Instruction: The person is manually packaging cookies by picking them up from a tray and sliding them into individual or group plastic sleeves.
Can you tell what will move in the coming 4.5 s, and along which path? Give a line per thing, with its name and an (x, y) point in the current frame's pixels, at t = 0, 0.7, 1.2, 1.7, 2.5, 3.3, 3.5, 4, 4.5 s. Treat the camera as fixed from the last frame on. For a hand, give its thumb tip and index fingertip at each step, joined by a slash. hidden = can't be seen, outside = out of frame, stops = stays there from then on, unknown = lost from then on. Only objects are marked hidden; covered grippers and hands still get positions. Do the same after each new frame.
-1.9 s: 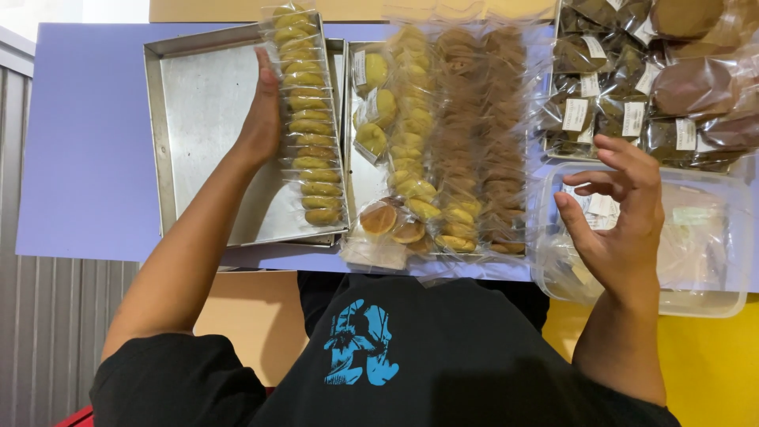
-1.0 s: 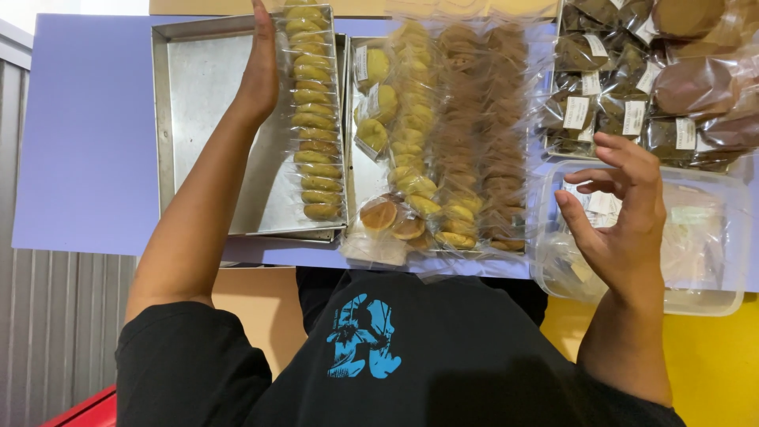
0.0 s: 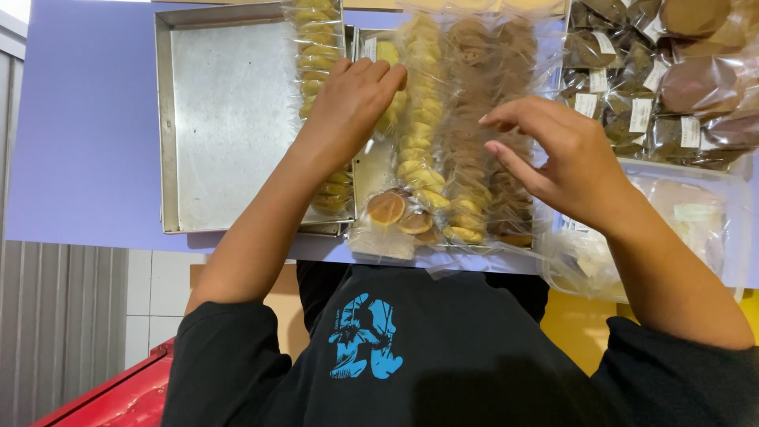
left hand: (354, 96)/(390, 95) (456, 143)/(482, 142) (477, 195)/(483, 160) (468, 169)/(454, 188) (473, 177)/(455, 187) (469, 172)/(455, 179) (467, 172)/(454, 179) (458, 168)/(445, 181) (451, 160)/(442, 183)
right hand: (491, 147)/(487, 124) (486, 161)/(479, 154) (508, 170)/(509, 173) (525, 156)/(519, 166) (472, 183)/(479, 173) (477, 189)/(477, 160) (479, 184)/(483, 159) (481, 201)/(477, 183) (479, 200)/(489, 199)

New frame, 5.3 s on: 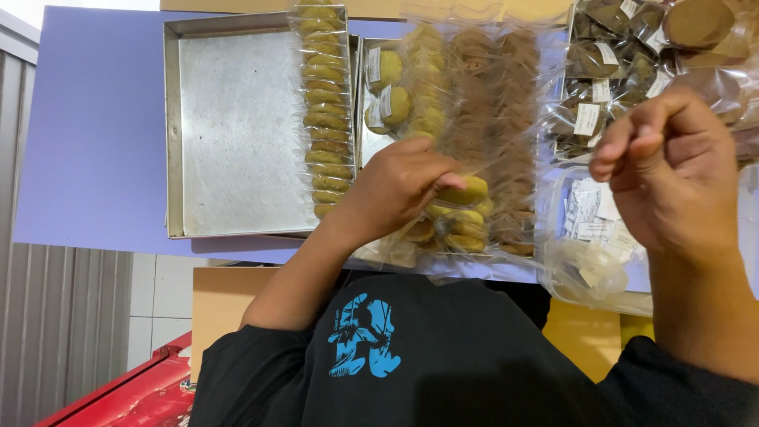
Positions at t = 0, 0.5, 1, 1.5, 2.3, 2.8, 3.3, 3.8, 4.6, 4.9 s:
wrapped round yellow cookie: (464, 189) (422, 171) (419, 176) stops
left hand: (459, 183)/(458, 183) (417, 159)/(420, 163) (408, 164)/(415, 169) (404, 166)/(424, 165) stops
right hand: (639, 138)/(637, 146) (731, 221)/(713, 215) (701, 222)/(710, 222) (674, 235)/(678, 232) (662, 240)/(659, 241) (663, 238)/(668, 225) (662, 231)/(676, 227) (680, 231)/(673, 220) (694, 226)/(675, 220) (694, 228)/(700, 221)

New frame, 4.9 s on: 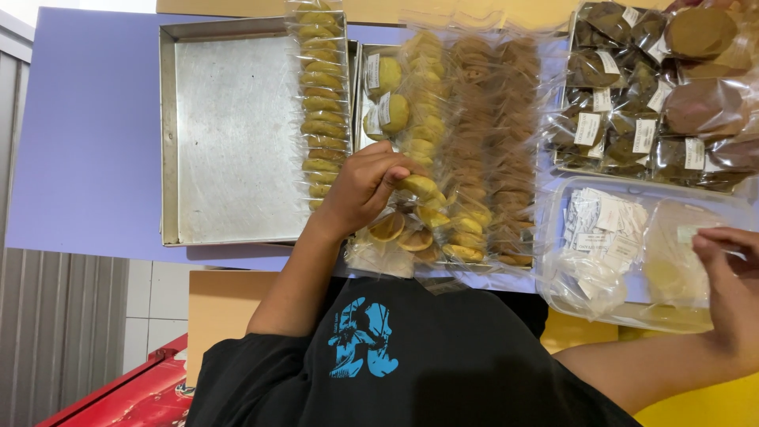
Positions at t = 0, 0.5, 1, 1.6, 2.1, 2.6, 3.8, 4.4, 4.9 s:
left hand: (402, 172)/(421, 174) (405, 175)/(425, 172) (405, 175)/(426, 173) (405, 176)/(422, 176) (408, 173)/(423, 173) (410, 175)/(427, 174) (416, 175)/(430, 175) (414, 179)/(426, 176) (414, 185)/(416, 186)
right hand: (699, 238)/(705, 231) (663, 251)/(682, 222) (690, 248)/(690, 241) (704, 241)/(724, 234) (674, 251)/(729, 236) (679, 247)/(707, 231) (739, 210)/(706, 234) (687, 278)/(743, 229) (736, 232)/(720, 229)

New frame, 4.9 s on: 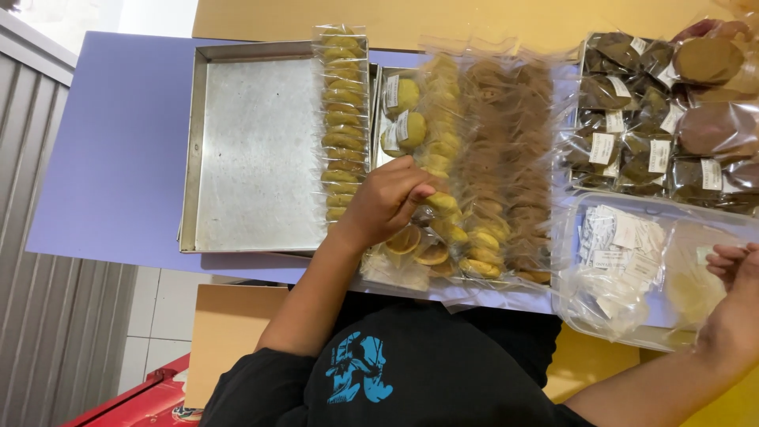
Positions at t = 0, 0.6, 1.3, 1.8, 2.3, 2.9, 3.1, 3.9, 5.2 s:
wrapped round yellow cookie: (440, 199) (440, 200) (483, 173) (491, 157) (498, 149) (507, 130) (507, 131) (513, 134) (523, 120)
left hand: (429, 192)/(429, 195) (429, 184)/(444, 189) (478, 160)/(469, 174) (484, 148)/(467, 167) (488, 144)/(462, 149) (488, 134)/(471, 154) (489, 137)/(465, 161) (490, 146)/(473, 170) (487, 136)/(480, 148)
right hand: (755, 252)/(737, 249) (734, 208)/outside (514, 161)/(499, 156) (521, 143)/(505, 140) (530, 139)/(519, 146) (548, 130)/(536, 152) (549, 129)/(532, 152) (539, 129)/(543, 158) (549, 116)/(548, 134)

